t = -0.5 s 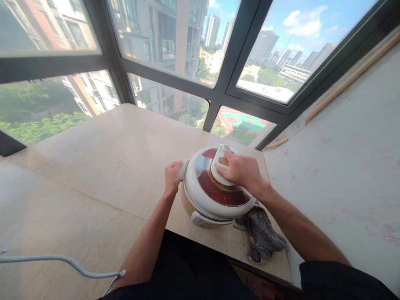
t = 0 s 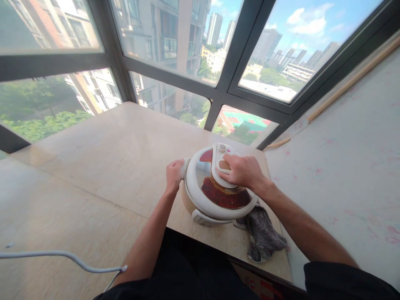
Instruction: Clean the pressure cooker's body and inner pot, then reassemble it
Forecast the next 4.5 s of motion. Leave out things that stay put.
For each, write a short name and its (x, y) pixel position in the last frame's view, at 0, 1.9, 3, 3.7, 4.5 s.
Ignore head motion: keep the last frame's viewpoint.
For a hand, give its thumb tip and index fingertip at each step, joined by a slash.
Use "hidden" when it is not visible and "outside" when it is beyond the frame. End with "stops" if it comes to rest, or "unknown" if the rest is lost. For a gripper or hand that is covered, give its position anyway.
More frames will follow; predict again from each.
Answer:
right hand: (218, 169)/(227, 164) (216, 169)/(219, 157) (245, 161)/(251, 167) (251, 167)/(251, 166) (248, 165)/(252, 166)

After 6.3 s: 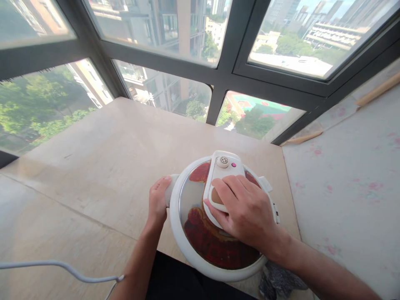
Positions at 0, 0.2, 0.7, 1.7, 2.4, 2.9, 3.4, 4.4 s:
pressure cooker lid: (222, 215) (222, 215) (221, 215) (221, 210) (220, 207) stops
right hand: (207, 199)/(214, 188) (207, 199)/(213, 187) (213, 204)/(216, 192) (213, 208)/(210, 196) (211, 201)/(211, 189) (214, 199)/(211, 188) (215, 199)/(212, 186) (215, 202)/(214, 188)

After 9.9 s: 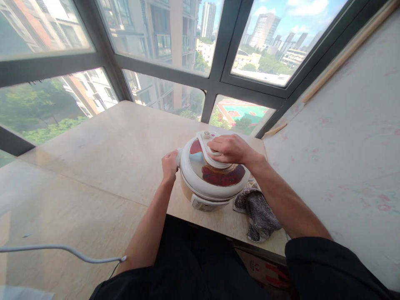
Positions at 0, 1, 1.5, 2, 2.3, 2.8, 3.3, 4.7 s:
right hand: (210, 153)/(213, 153) (211, 156)/(214, 141) (205, 154)/(212, 152) (205, 155)/(211, 151) (204, 153)/(211, 150) (205, 150)/(212, 147) (208, 153)/(216, 150) (206, 151)/(214, 149)

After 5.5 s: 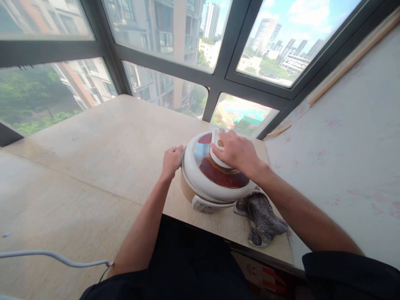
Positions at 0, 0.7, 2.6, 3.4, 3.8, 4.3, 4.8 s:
gray cleaning cloth: (262, 218) (262, 218) (262, 218) (262, 218) (262, 218) (260, 214) (259, 210)
right hand: (212, 144)/(221, 143) (211, 143)/(220, 141) (210, 150)/(215, 145) (211, 151)/(216, 147) (236, 147)/(234, 138) unknown

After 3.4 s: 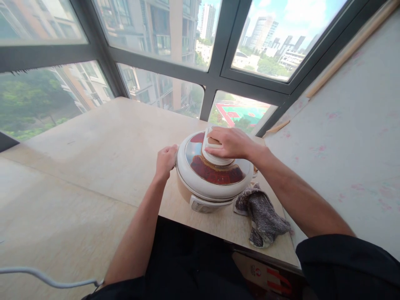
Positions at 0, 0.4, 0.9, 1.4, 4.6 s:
pressure cooker body: (209, 185) (207, 185) (207, 184) (207, 184) (263, 183)
gray cleaning cloth: (262, 216) (262, 216) (259, 211) (258, 209) hidden
left hand: (177, 146)/(173, 155) (177, 146)/(175, 154) (178, 146)/(174, 154) (180, 148)/(179, 150) (231, 157)/(236, 158)
right hand: (206, 149)/(211, 145) (231, 144)/(229, 135) unknown

